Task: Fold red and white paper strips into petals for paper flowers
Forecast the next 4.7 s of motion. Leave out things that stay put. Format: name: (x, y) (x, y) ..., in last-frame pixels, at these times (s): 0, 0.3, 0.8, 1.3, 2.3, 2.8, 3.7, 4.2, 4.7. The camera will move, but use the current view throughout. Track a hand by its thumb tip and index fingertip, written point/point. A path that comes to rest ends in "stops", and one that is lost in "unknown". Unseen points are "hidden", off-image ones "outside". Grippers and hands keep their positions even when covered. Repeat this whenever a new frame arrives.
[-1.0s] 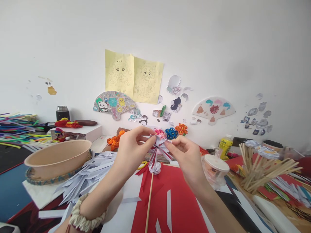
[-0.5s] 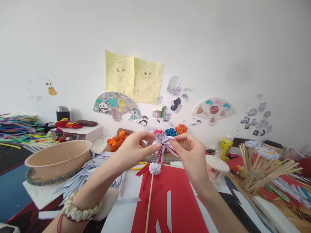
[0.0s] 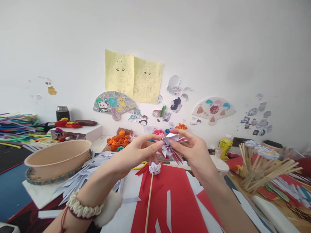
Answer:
red and white folded paper flower: (171, 145) (171, 142) (168, 145) (172, 144) (172, 139) (170, 140) (162, 146) (162, 146) (165, 148)
left hand: (167, 142)/(166, 146) (166, 143)/(166, 142) (160, 140)/(161, 144) (161, 145)/(166, 150) (161, 137)/(157, 140) (159, 138)/(159, 143) (148, 142)/(151, 149) (150, 141)/(154, 148) (153, 141)/(155, 149)
right hand: (168, 141)/(170, 131) (170, 143)/(167, 138) (165, 146)/(164, 145) (166, 149)/(165, 149) (170, 138)/(168, 135) (168, 141)/(165, 137) (175, 144)/(175, 142) (177, 142)/(179, 145) (178, 142)/(178, 141)

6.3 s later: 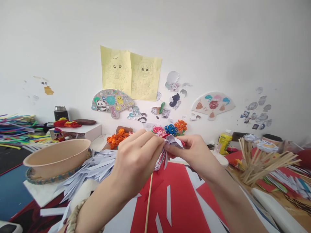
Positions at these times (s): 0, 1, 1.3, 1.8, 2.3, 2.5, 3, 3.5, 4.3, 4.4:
red and white folded paper flower: (168, 144) (166, 146) (171, 144) (165, 144) (160, 145) (160, 145) (158, 152) (163, 154) (164, 141) (163, 142)
left hand: (161, 142)/(161, 150) (159, 139)/(159, 146) (160, 143)/(161, 151) (155, 137)/(156, 136) (152, 140)/(153, 145) (155, 141)/(155, 145) (155, 145)/(161, 150) (161, 151)/(168, 154) (155, 137)/(156, 138) (153, 137)/(154, 139)
right hand: (161, 145)/(172, 156) (156, 150)/(167, 156) (156, 149)/(174, 154) (160, 144)/(167, 152) (166, 142)/(165, 142) (170, 141)/(165, 147) (169, 149)/(160, 157) (167, 145)/(170, 150) (158, 143)/(154, 143) (158, 144)/(155, 143)

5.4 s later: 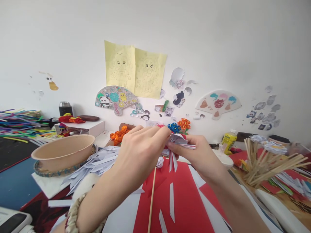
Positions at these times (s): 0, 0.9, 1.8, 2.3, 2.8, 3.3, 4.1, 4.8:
left hand: (162, 135)/(165, 143) (156, 134)/(163, 135) (158, 134)/(163, 139) (156, 137)/(165, 137) (168, 145)/(178, 134) (165, 139)/(175, 141) (176, 144)/(172, 153) (179, 148)/(170, 157)
right hand: (164, 147)/(171, 152) (167, 141)/(165, 139) (165, 147)/(163, 143) (176, 140)/(169, 136) (185, 141)/(182, 130) (184, 141)/(176, 139) (183, 138)/(177, 141) (181, 142)/(175, 143)

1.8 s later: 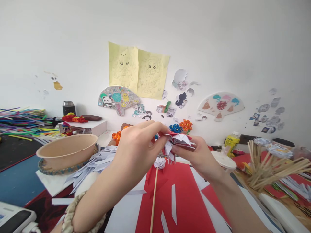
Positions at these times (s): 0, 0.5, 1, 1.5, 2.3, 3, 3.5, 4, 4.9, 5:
red and white folded paper flower: (175, 140) (177, 144) (182, 145) (178, 147) (176, 144) (174, 146) (177, 144) (178, 138) (172, 143) (172, 143)
left hand: (162, 135)/(167, 140) (160, 137)/(169, 138) (172, 146)/(183, 135) (169, 139)/(180, 142) (181, 145)/(176, 154) (184, 149)/(174, 157) (183, 141)/(165, 156) (164, 133)/(166, 132) (163, 142)/(163, 147) (164, 141)/(163, 147)
right hand: (169, 147)/(166, 144) (180, 141)/(173, 137) (189, 142)/(186, 131) (188, 142)/(181, 140) (187, 139)/(181, 142) (184, 143)/(179, 144) (185, 139)/(181, 140) (173, 142)/(172, 145) (167, 150)/(166, 148) (167, 150)/(169, 150)

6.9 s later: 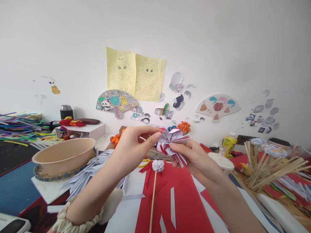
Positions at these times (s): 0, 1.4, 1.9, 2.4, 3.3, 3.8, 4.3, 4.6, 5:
red and white folded paper flower: (171, 142) (168, 148) (167, 150) (168, 149) (168, 149) (169, 148) (167, 150) (168, 149) (169, 148)
left hand: (164, 135)/(168, 137) (160, 144)/(164, 147) (159, 142)/(164, 148) (161, 143)/(163, 147) (168, 149)/(169, 146) (160, 140)/(163, 144) (162, 141)/(165, 147) (163, 141)/(166, 146) (163, 139)/(164, 146)
right hand: (167, 143)/(164, 149) (171, 144)/(168, 138) (172, 145)/(172, 146) (172, 144)/(171, 146) (177, 144)/(171, 148) (178, 143)/(175, 146) (171, 150)/(172, 148) (168, 146)/(168, 149) (168, 144)/(163, 148)

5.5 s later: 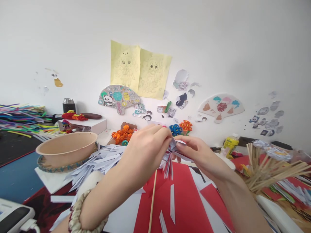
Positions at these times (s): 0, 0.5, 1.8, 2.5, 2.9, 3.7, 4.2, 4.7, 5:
red and white folded paper flower: (173, 147) (175, 140) (172, 173) (163, 165) (163, 166) (163, 177) (165, 176) stops
left hand: (168, 137)/(170, 144) (165, 131)/(167, 135) (164, 173)/(162, 176) (156, 162)/(150, 171) (154, 162)/(152, 168) (159, 168)/(156, 177) (157, 165)/(153, 176) (158, 166)/(156, 174) (158, 166)/(156, 162)
right hand: (173, 144)/(167, 146) (200, 137)/(171, 135) (171, 176)/(178, 187) (163, 176)/(165, 167) (169, 175)/(165, 167) (158, 180)/(159, 186) (162, 174)/(161, 181) (166, 172)/(165, 179) (164, 174)/(163, 178)

